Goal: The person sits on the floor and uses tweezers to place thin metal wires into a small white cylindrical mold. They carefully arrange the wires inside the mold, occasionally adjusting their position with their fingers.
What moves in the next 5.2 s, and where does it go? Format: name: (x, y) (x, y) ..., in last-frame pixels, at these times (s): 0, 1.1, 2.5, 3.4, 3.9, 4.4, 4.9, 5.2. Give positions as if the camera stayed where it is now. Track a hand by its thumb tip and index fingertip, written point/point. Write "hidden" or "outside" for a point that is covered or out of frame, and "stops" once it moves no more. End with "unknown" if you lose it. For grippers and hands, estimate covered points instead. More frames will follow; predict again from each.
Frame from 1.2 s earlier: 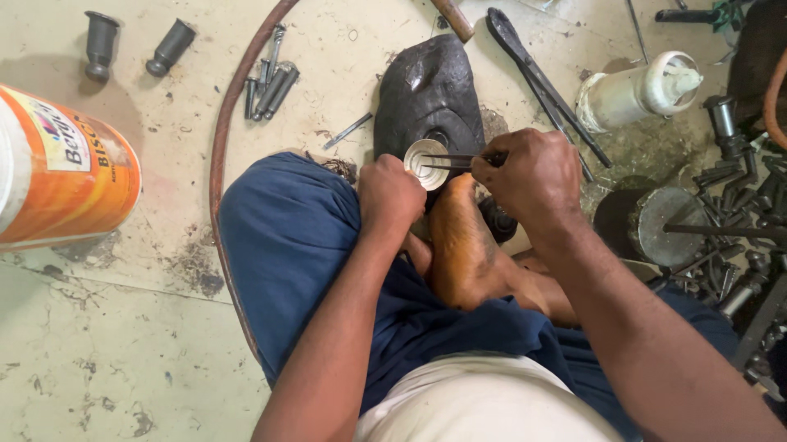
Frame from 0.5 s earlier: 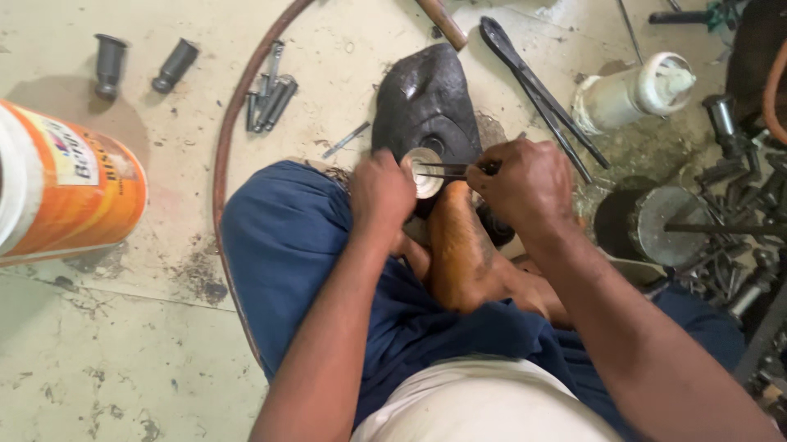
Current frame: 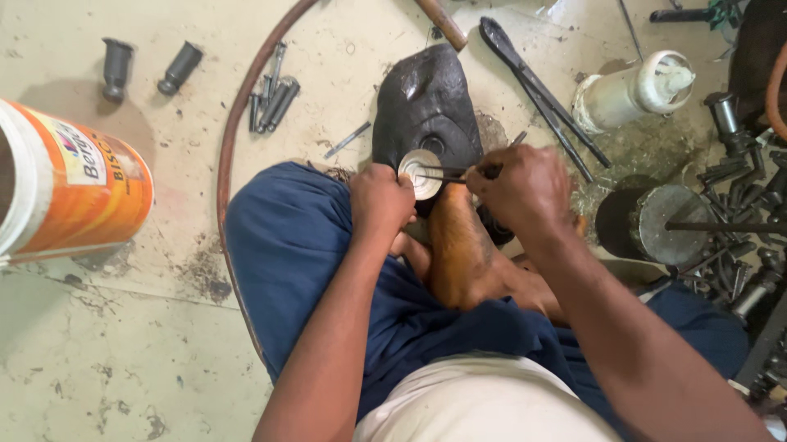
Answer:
metal tweezers: (450, 174) (534, 170) stops
small white round mold: (421, 173) (437, 164) (431, 155) (436, 148) stops
left hand: (405, 175)/(399, 185) (427, 178)/(417, 140) (418, 157)/(406, 158) (413, 148)/(404, 173) (403, 219)/(405, 223) (350, 177)/(370, 175) (209, 93)/(238, 92) (239, 77)/(233, 64)
right hand: (470, 178)/(480, 165) (540, 187)/(547, 170) (437, 162)/(457, 151) (467, 189)/(486, 166) (510, 283)/(510, 290) (487, 265)/(488, 268) (557, 236)/(557, 222) (582, 196)/(582, 195)

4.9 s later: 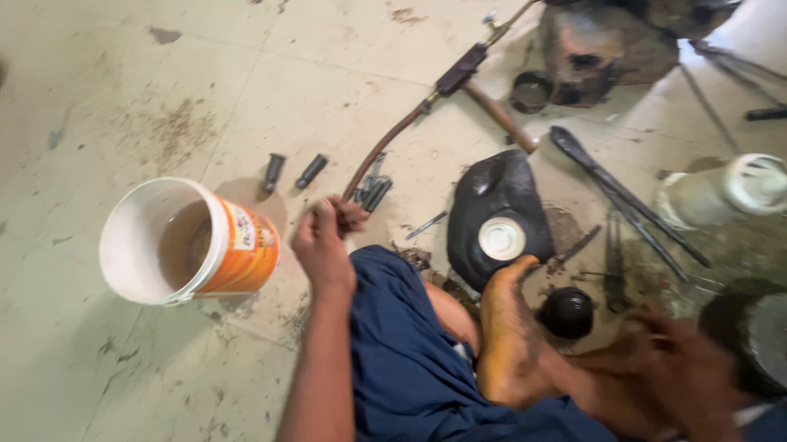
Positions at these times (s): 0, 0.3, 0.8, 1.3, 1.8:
thin small metal rod: (425, 225) (425, 225) (425, 225) (426, 209) (426, 193)
left hand: (324, 205)/(341, 202) (346, 191)/(343, 183) (429, 230)/(422, 216) (432, 203)/(428, 210) (436, 194)/(427, 182)
right hand: (641, 335)/(642, 320) (678, 294)/(681, 293) (648, 286)/(653, 273) (636, 296)/(642, 280) (665, 313)/(675, 291)

